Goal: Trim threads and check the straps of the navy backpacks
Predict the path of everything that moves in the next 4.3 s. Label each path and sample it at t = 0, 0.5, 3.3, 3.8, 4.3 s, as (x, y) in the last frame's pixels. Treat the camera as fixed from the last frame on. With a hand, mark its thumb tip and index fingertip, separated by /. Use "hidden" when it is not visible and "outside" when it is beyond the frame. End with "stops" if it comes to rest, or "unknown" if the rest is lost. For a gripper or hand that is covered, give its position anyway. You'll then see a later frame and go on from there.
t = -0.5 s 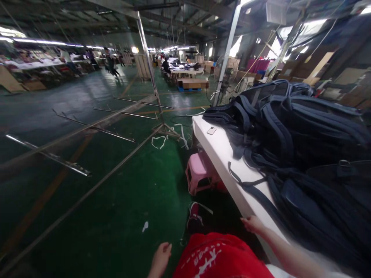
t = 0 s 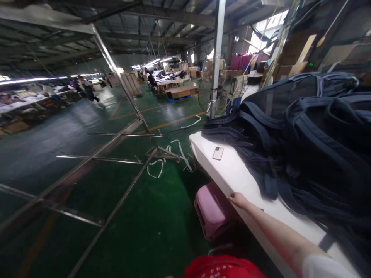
right hand: (226, 198)/(229, 201) (212, 153)/(220, 152) unknown

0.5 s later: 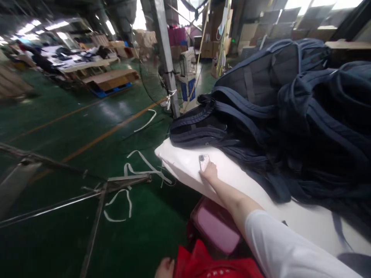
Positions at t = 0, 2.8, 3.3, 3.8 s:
pink plastic stool: (216, 226) hidden hidden outside

